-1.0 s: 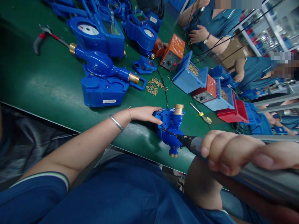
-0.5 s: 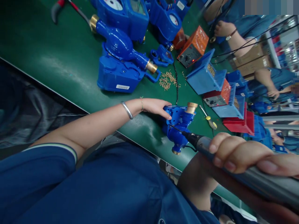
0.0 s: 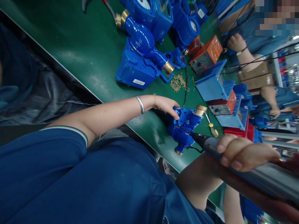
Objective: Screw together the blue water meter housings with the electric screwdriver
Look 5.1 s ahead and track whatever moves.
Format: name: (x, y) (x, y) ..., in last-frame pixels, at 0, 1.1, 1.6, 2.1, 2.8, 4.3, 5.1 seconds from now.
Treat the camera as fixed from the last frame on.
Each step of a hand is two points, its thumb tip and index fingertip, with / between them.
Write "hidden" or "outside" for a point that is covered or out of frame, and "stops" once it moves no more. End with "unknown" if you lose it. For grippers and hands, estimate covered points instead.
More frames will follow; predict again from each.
blue water meter with brass fittings: (184, 128) (184, 128) (184, 128) (187, 127) (184, 125) (192, 131) (186, 134)
silver and black electric screwdriver: (243, 167) hidden hidden (201, 121) stops
left hand: (178, 120)/(181, 115) (178, 120)/(180, 116) (188, 105)/(185, 114) (183, 111)/(182, 115) (178, 117)/(186, 109) (186, 117)/(182, 116) (193, 126)/(187, 116)

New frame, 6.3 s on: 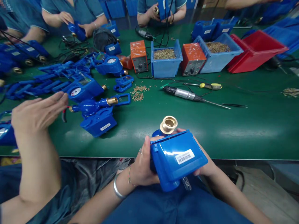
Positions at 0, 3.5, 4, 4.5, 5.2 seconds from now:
blue water meter with brass fittings: (175, 156) hidden hidden hidden (262, 96)
blue water meter with brass fittings: (96, 116) (96, 116) (96, 116) (111, 120) (144, 120)
left hand: (168, 182)/(149, 133) (135, 137)/(135, 125) unknown

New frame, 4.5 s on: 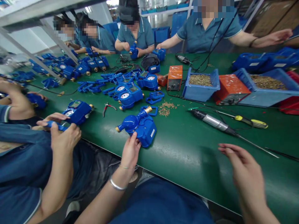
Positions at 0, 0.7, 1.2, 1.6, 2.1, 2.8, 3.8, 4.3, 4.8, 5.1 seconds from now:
blue water meter with brass fittings: (139, 127) (167, 137) (175, 150) (175, 151) (174, 151) (174, 150) hidden hidden (174, 145) (172, 148)
left hand: (138, 132)/(141, 131) (134, 132)/(136, 130) (169, 124)/(175, 125) (170, 133)/(176, 130) stops
right hand: (215, 148)/(211, 144) (181, 139)/(182, 128) (186, 134)/(176, 129) (177, 111)/(177, 110) (174, 109)/(176, 107) (184, 130)/(185, 130) (176, 112)/(177, 110) (182, 117)/(185, 118) (193, 124)/(191, 126) (196, 138)/(194, 138)

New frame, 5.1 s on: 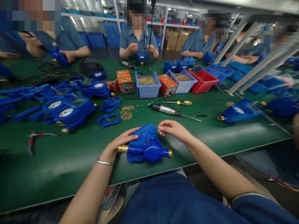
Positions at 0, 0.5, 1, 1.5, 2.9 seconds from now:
right hand: (159, 127)/(158, 128) (156, 137)/(154, 138) (165, 119)/(164, 116) (166, 112)/(166, 104) unknown

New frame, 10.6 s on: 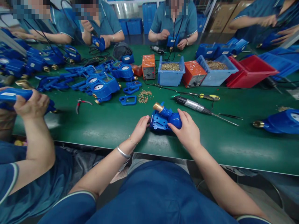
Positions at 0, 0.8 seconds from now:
blue water meter with brass fittings: (165, 119) (149, 112)
left hand: (148, 116)/(152, 117) (141, 116)/(135, 106)
right hand: (170, 123)/(178, 109) (160, 97)/(157, 92)

